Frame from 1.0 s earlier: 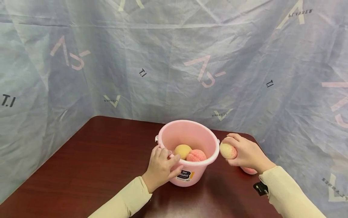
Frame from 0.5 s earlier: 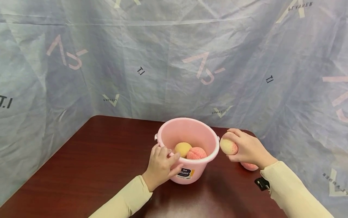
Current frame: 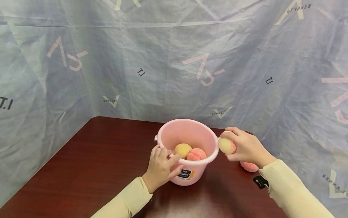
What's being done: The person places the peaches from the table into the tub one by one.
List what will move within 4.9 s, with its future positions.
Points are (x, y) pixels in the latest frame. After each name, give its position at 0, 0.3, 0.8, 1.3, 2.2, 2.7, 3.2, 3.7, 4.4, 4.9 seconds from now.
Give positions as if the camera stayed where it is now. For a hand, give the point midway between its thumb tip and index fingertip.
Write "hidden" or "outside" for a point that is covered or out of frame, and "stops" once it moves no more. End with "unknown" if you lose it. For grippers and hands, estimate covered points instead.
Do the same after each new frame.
pink and yellow peach: (227, 145) (226, 145) (221, 143) (213, 143) (200, 141) (193, 145) (190, 145) (188, 146) (173, 150) (173, 150)
right hand: (226, 146) (224, 146) (219, 143) (210, 144) (197, 143) (191, 145) (189, 146) (187, 147) (187, 143) (194, 145)

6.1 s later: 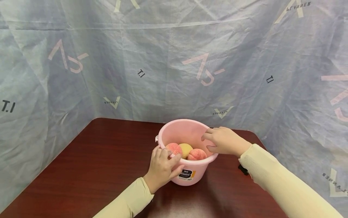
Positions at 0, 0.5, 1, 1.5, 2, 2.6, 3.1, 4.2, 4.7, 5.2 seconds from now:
right hand: (207, 144) (214, 142) (219, 144) (224, 146) (227, 150) (235, 151) (234, 156) (237, 161) (236, 160) (239, 161)

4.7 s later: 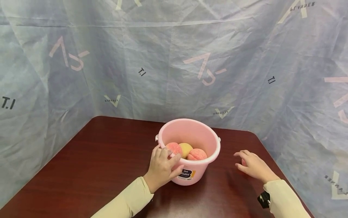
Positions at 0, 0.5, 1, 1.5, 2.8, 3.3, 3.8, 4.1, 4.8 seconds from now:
pink peach: (249, 163) (249, 163) (249, 163) (249, 162) (248, 161) (250, 168) (251, 174) stops
right hand: (236, 160) (239, 162) (241, 164) (243, 164) (245, 164) (248, 165) unknown

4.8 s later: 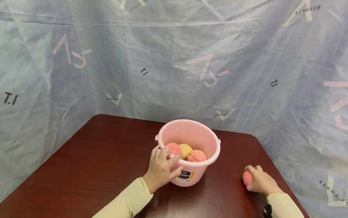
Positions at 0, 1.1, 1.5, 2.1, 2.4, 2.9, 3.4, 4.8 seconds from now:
pink peach: (251, 179) (247, 182) (243, 178) (245, 179) (245, 177) (246, 174) (247, 170) (244, 162)
right hand: (248, 179) (244, 183) (240, 179) (242, 181) (242, 179) (243, 175) (244, 171) (241, 164)

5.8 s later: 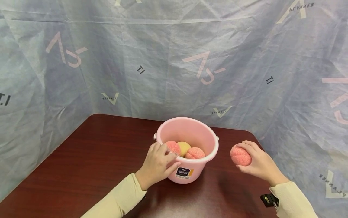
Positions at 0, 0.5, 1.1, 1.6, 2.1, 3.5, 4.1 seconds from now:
pink peach: (241, 155) (238, 152) (233, 147) (230, 144) (225, 140) (206, 140) (189, 155)
right hand: (238, 156) (235, 153) (231, 149) (228, 146) (221, 142) (203, 141) (205, 142)

